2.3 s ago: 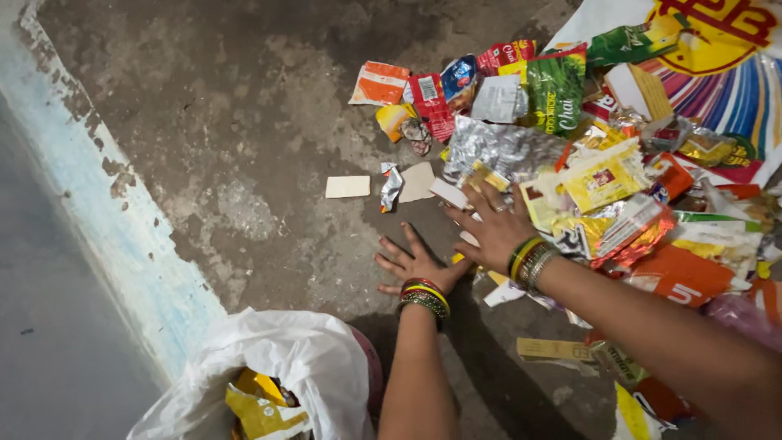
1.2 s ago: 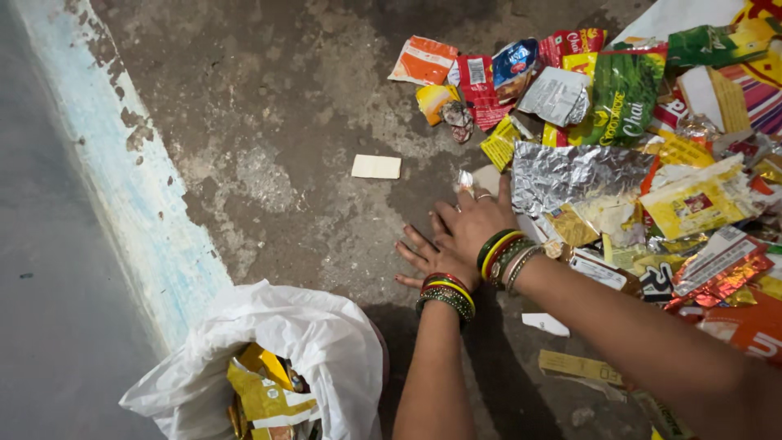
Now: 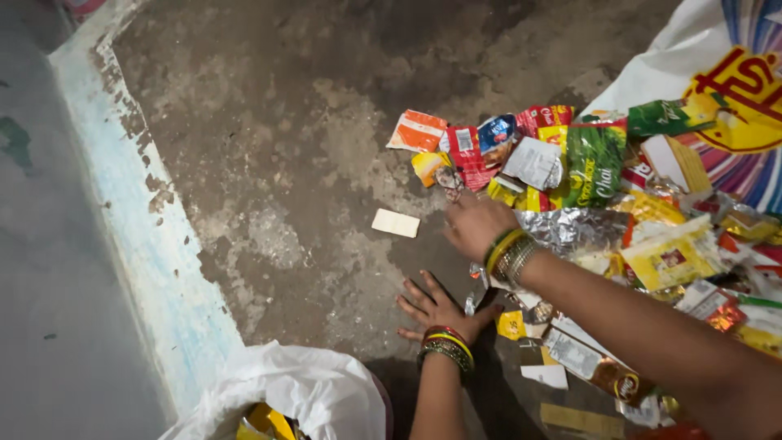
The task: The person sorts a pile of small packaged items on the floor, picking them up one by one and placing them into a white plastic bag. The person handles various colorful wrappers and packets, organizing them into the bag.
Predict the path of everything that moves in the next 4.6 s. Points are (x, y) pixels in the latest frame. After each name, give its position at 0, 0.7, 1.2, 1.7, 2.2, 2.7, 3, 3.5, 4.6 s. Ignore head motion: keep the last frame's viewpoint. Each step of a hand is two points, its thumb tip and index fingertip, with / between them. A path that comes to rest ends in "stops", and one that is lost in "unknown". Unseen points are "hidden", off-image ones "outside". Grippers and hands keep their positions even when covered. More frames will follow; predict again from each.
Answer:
green and yellow chai packet: (589, 163) (592, 169) (591, 161) (591, 161) (591, 161) (652, 160) (592, 158) (595, 129) (587, 195)
red chai packet: (468, 154) (502, 203) (521, 146) (521, 146) (521, 146) (605, 194) (574, 236) (568, 213) (601, 260)
blue foil wrapper: (496, 136) (496, 136) (496, 136) (496, 136) (496, 136) (559, 219) (558, 237) (557, 260) hidden
orange and white striped wrapper: (418, 132) (427, 191) (462, 237) (498, 296) (552, 387) (552, 387) (552, 387) (552, 387) hidden
white rectangular card: (396, 222) (396, 222) (384, 224) (428, 239) (462, 250) (462, 250) (462, 250) (489, 254) hidden
small white paper scrap: hidden (435, 137) (435, 137) (435, 137) (435, 132) (490, 188) (510, 165) stops
silver foil sheet: (572, 230) (572, 230) (572, 230) (572, 230) (572, 230) (619, 283) (599, 308) (575, 337) hidden
left hand: (503, 314)/(418, 272) (497, 312)/(413, 272) (487, 304)/(428, 278) (490, 317)/(414, 274) (493, 309)/(412, 269) (484, 307)/(416, 262) (497, 307)/(477, 257) (517, 269)/(469, 216) (577, 314)/(585, 262)
right hand: (448, 234)/(457, 219) (426, 260)/(426, 216) (390, 279)/(385, 251) (435, 259)/(456, 251) (427, 177)/(428, 139) (483, 261)/(492, 206) (503, 304)/(511, 246) (567, 179)/(586, 152) (631, 291)/(664, 241)

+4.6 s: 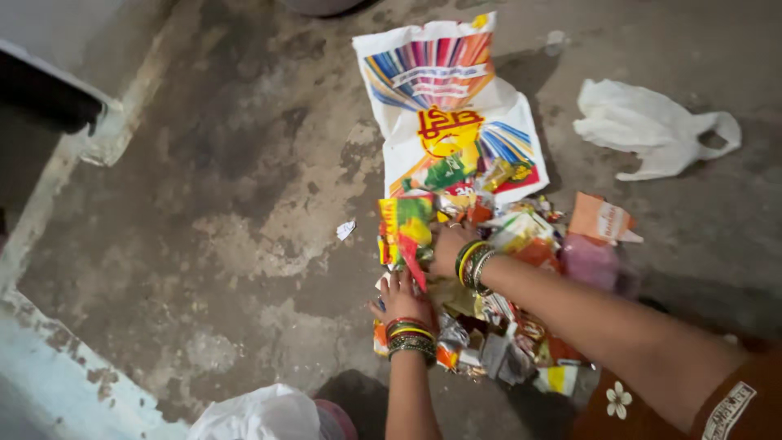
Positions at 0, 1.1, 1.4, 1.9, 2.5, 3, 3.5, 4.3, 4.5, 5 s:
green and yellow chai packet: (406, 227) (390, 208) stops
red chai packet: (412, 259) (432, 256) stops
yellow cardboard strip: hidden hidden hidden hidden hidden (424, 319) (335, 357) (222, 413) (198, 423) outside
pink plastic wrapper: (591, 262) (546, 260) stops
left hand: (421, 300)/(408, 266) (470, 352)/(455, 327) (487, 380)/(471, 356) (499, 410)/(478, 366) (502, 388)/(475, 353) (411, 341)/(397, 331) (341, 384)/(305, 376) outside outside outside
right hand: (422, 266)/(427, 231) (524, 275)/(545, 249) (521, 350)/(518, 338) (512, 315)/(513, 307) (511, 323)/(509, 317) (440, 332)/(443, 323) (370, 371)/(365, 374) (260, 415)/(246, 414) (241, 417)/(226, 416) outside/(217, 434)

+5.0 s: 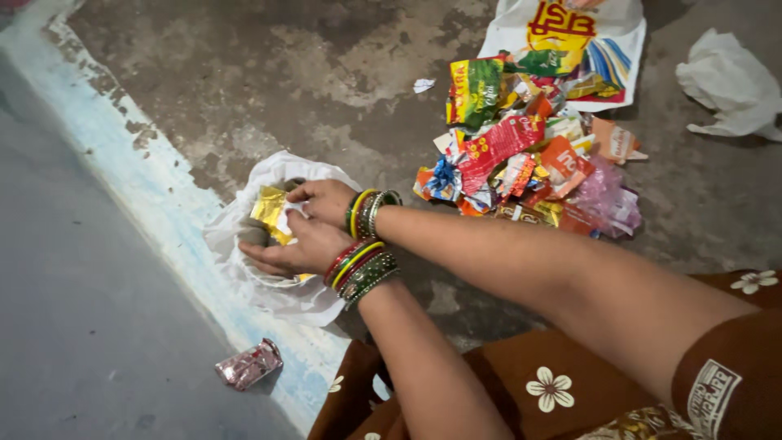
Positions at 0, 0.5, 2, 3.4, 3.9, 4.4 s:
pink bucket lined with white plastic bag: (279, 238) (279, 238) (279, 238) (305, 227) (354, 145) (338, 114)
orange carton piece with white lettering: (565, 165) (565, 165) (545, 167) (424, 144) (383, 118) (346, 77)
yellow cardboard strip: (270, 205) (307, 218) (307, 218) (307, 218) hidden hidden
left hand: (287, 213)/(238, 246) (302, 196)/(249, 222) (539, 240)/(526, 211) (402, 223)/(359, 211) (389, 187)/(383, 174) (388, 152)/(380, 128)
right hand: (308, 212)/(294, 202) (333, 201)/(325, 178) (540, 207)/(547, 179) (451, 207)/(452, 160) (391, 188)/(398, 142) (368, 117)/(365, 86)

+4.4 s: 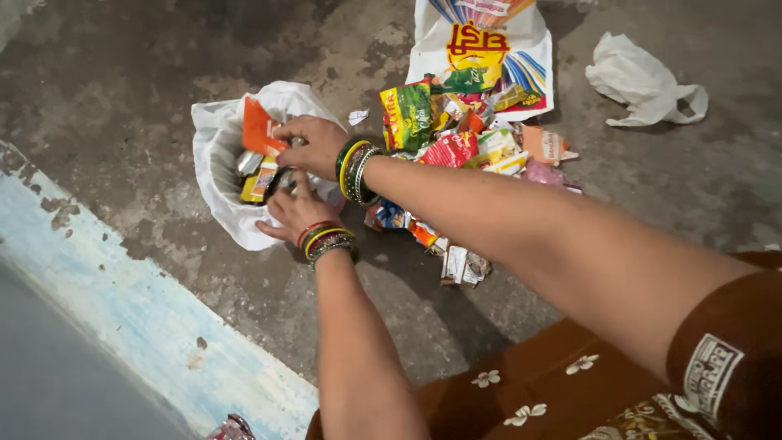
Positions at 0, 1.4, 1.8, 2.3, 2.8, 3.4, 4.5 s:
pink bucket lined with white plastic bag: (263, 165) (286, 174) stops
blue foil wrapper: (390, 215) (390, 215) (390, 215) (421, 187) (498, 177) (459, 97) (275, 134)
orange carton piece with white lettering: (260, 127) (264, 162) stops
left hand: (313, 193)/(300, 171) (388, 217)/(343, 193) (426, 241)/(416, 225) (439, 238)/(424, 207) (515, 239)/(510, 193) (466, 180)/(470, 130) (354, 211)/(300, 173)
right hand: (281, 161)/(273, 132) (435, 220)/(417, 186) (426, 234)/(409, 209) (445, 231)/(429, 195) (511, 208)/(505, 183) (478, 146)/(471, 112) (325, 203)/(295, 153)

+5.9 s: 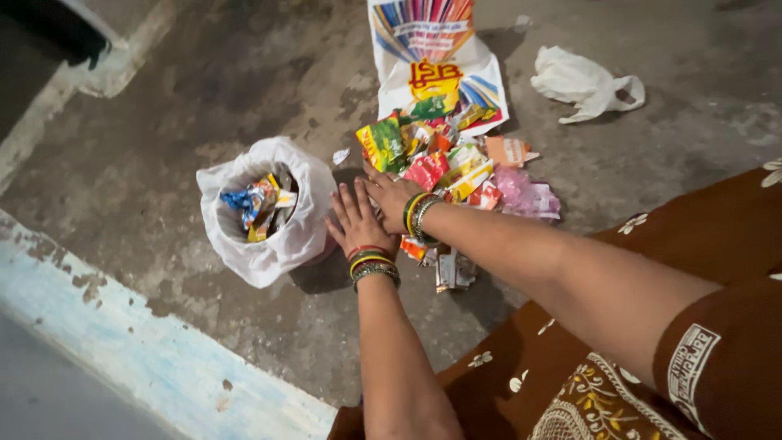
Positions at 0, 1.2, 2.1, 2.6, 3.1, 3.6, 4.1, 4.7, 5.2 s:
peach carton piece: (510, 152) (510, 152) (482, 160) (484, 154) (532, 107) (467, 103) (419, 96) (319, 87) (244, 145)
left hand: (391, 216)/(354, 174) (480, 163)/(466, 131) (501, 178)/(490, 157) (501, 178)/(488, 151) (479, 152)/(467, 135) (441, 122)/(415, 121) (404, 138)/(370, 119) (326, 155)/(277, 129) (234, 206)/(190, 223)
right hand: (384, 220)/(362, 178) (482, 160)/(474, 122) (486, 175)/(496, 169) (486, 168)/(490, 162) (492, 125)/(515, 105) (443, 122)/(461, 99) (409, 141)/(411, 97) (326, 157)/(311, 96) (252, 212)/(233, 164)

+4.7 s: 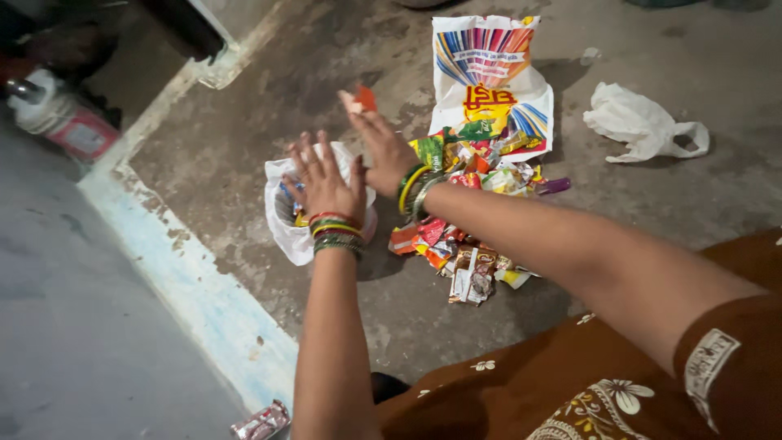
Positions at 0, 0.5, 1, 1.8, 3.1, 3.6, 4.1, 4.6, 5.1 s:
red chai packet: (433, 230) (433, 230) (433, 230) (433, 230) (433, 230) (433, 230) (433, 230) (434, 181) (430, 189)
peach carton piece: (359, 101) (293, 141) (280, 142) (274, 141) (293, 176) stops
left hand: (358, 160)/(320, 132) (279, 190)/(243, 198) (282, 187)/(250, 188) (285, 190)/(253, 190) (333, 198)/(298, 188) (424, 211)/(410, 188) (455, 187)/(443, 171) (456, 204)/(442, 183) (450, 213)/(438, 198)
right hand: (357, 162)/(350, 109) (291, 199)/(283, 155) (289, 193)/(278, 158) (287, 192)/(265, 159) (398, 206)/(399, 183) (444, 164)/(447, 164) (457, 166)/(457, 166) (453, 184)/(458, 175) (440, 200)/(442, 193)

